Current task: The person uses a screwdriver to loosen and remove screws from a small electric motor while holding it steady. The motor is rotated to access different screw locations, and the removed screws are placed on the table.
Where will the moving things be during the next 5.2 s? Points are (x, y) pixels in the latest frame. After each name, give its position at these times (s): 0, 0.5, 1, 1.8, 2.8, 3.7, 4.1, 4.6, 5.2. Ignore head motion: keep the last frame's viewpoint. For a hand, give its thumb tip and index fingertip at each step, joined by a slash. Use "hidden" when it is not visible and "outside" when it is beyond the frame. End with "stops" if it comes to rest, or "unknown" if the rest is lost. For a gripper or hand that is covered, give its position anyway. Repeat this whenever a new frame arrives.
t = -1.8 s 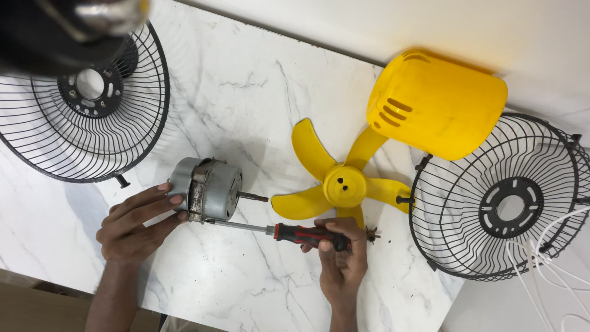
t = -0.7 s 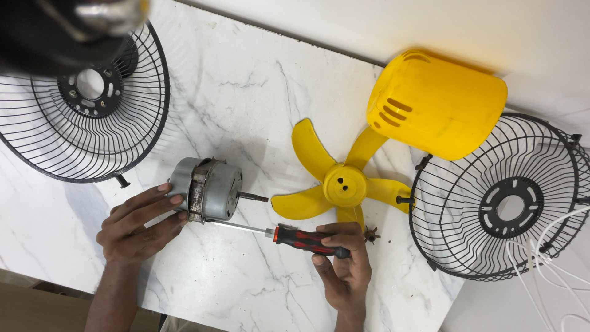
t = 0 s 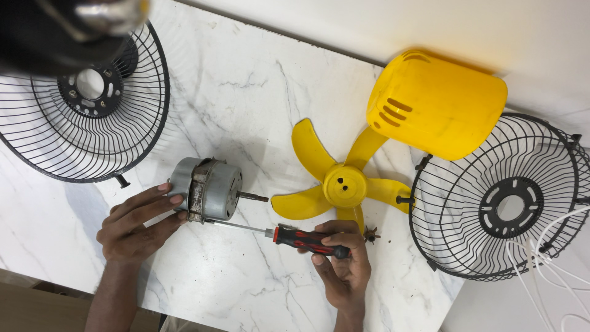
right hand: (316, 256)/(326, 241) (316, 248)/(327, 227) (312, 254)/(325, 236) (316, 251)/(329, 230) (316, 250)/(325, 232) (313, 248)/(324, 225) (312, 245)/(326, 226) (313, 254)/(327, 238) (309, 259)/(326, 236)

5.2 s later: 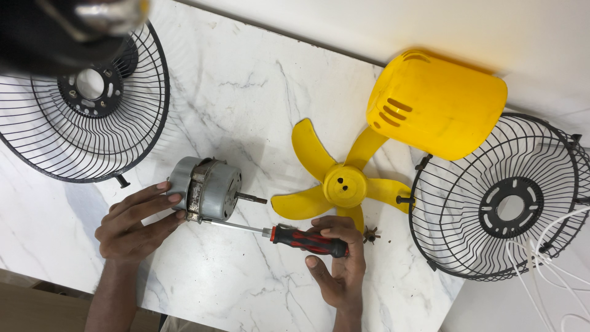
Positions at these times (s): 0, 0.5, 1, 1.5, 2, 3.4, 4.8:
right hand: (309, 259)/(326, 236) (302, 254)/(319, 232) (310, 256)/(324, 233) (307, 261)/(327, 240) (312, 253)/(325, 235) (313, 267)/(330, 250) (313, 265)/(332, 246)

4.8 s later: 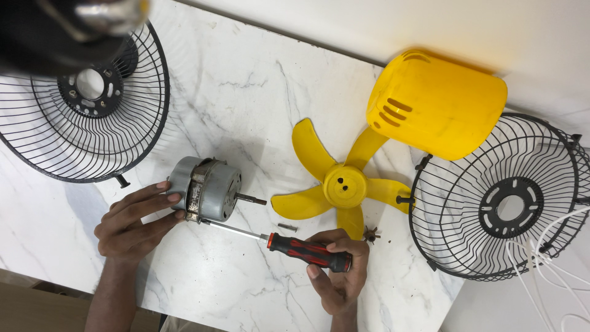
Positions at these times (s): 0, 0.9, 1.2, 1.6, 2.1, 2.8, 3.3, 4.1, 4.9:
right hand: (312, 265)/(332, 246) (316, 253)/(331, 230) (314, 261)/(332, 244) (316, 268)/(333, 240) (319, 242)/(326, 228) (323, 248)/(322, 229) (319, 262)/(331, 244) (313, 261)/(331, 243) (311, 262)/(330, 246)

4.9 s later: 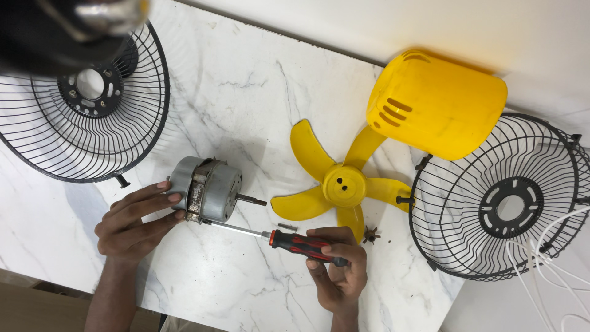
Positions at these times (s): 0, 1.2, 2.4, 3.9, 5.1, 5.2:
right hand: (311, 262)/(330, 246) (323, 253)/(329, 235) (306, 255)/(327, 233) (304, 251)/(324, 226) (306, 259)/(321, 236) (306, 260)/(323, 236)

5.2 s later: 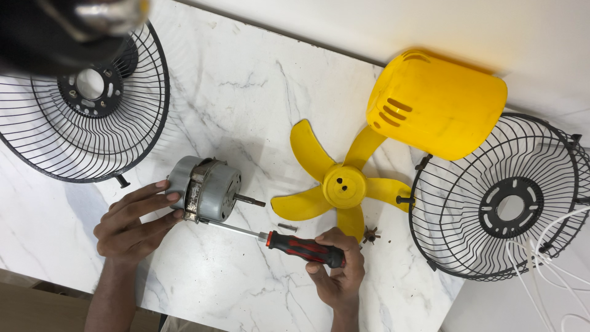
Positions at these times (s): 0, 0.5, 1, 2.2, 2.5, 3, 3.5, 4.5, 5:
right hand: (306, 260)/(323, 236) (306, 256)/(331, 235) (303, 252)/(318, 227) (316, 244)/(321, 232) (318, 241)/(324, 224) (311, 255)/(333, 243) (318, 252)/(328, 225) (313, 252)/(329, 232) (309, 251)/(326, 234)

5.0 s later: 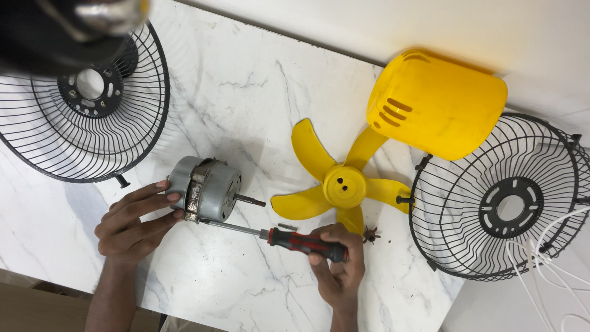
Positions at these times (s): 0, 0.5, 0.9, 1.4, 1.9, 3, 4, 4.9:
right hand: (310, 251)/(327, 234) (310, 261)/(329, 242) (320, 251)/(331, 229) (310, 251)/(329, 234) (315, 255)/(333, 228) (319, 239)/(331, 224) (325, 241)/(330, 226) (317, 255)/(327, 234)

